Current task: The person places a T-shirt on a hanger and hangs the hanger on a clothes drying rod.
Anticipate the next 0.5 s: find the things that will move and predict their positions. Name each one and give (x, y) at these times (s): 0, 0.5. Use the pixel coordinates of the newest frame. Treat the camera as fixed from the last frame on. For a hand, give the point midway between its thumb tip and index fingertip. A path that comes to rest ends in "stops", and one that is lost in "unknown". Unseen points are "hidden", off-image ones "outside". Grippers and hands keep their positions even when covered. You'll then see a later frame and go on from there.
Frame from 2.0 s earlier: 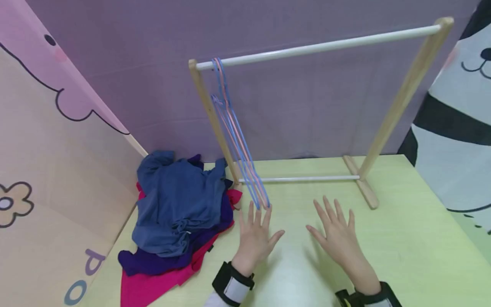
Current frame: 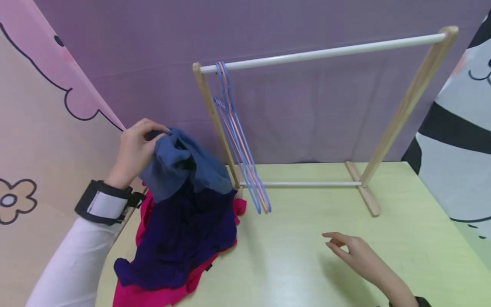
blue T-shirt: (183, 166) (198, 159)
left hand: (168, 135) (180, 105)

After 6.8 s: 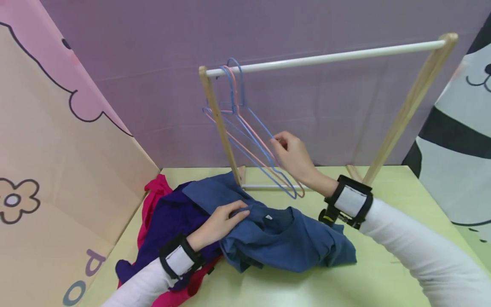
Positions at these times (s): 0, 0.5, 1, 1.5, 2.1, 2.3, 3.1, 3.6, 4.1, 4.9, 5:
blue wire hanger: (257, 132) (279, 123) (311, 140) (342, 179) (344, 208) (343, 207) (333, 214) (326, 219) (309, 220) (277, 223) (277, 223)
left hand: (252, 213) (247, 209) (244, 206) (239, 202) (239, 202) (239, 205) (245, 221) (252, 226) (254, 228) (257, 225) (258, 224)
right hand: (272, 141) (306, 139) (347, 160) (379, 193) (390, 212) (389, 215) unknown

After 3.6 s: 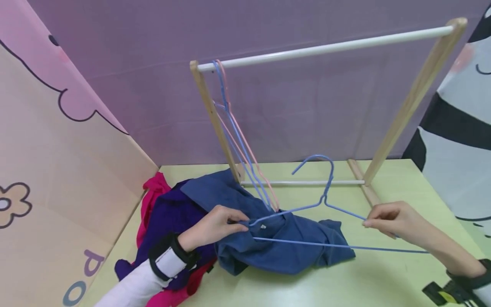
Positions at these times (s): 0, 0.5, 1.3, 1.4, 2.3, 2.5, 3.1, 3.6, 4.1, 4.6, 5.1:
blue T-shirt: (274, 241) (274, 240) (273, 239) (273, 239) (269, 239) (266, 239) (267, 240) (268, 240) (270, 236) (272, 231) (274, 237)
blue wire hanger: (325, 220) (306, 222) (273, 226) (273, 226) (267, 227) (260, 223) (259, 220) (253, 214) (244, 206) (245, 208) (258, 217)
left hand: (250, 227) (252, 229) (255, 225) (256, 225) (253, 219) (249, 216) (249, 212) (241, 208) (233, 205) (235, 211) (252, 218)

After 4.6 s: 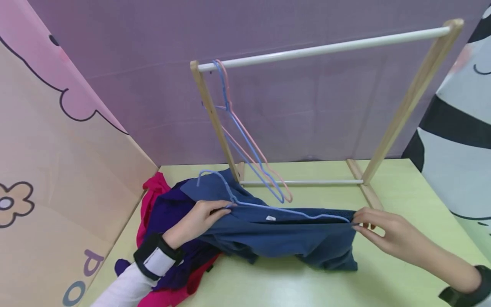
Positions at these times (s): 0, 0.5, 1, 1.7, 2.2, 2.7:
blue T-shirt: (272, 230) (274, 237) (271, 238) (274, 239) (281, 238) (293, 239)
blue wire hanger: (245, 207) (258, 216) (273, 218) (285, 217) (308, 218) (325, 216)
left hand: (235, 210) (252, 217) (264, 217) (272, 218) (271, 219) (265, 216)
right hand: (354, 229) (346, 225) (323, 232) (327, 228) (353, 233) (371, 236)

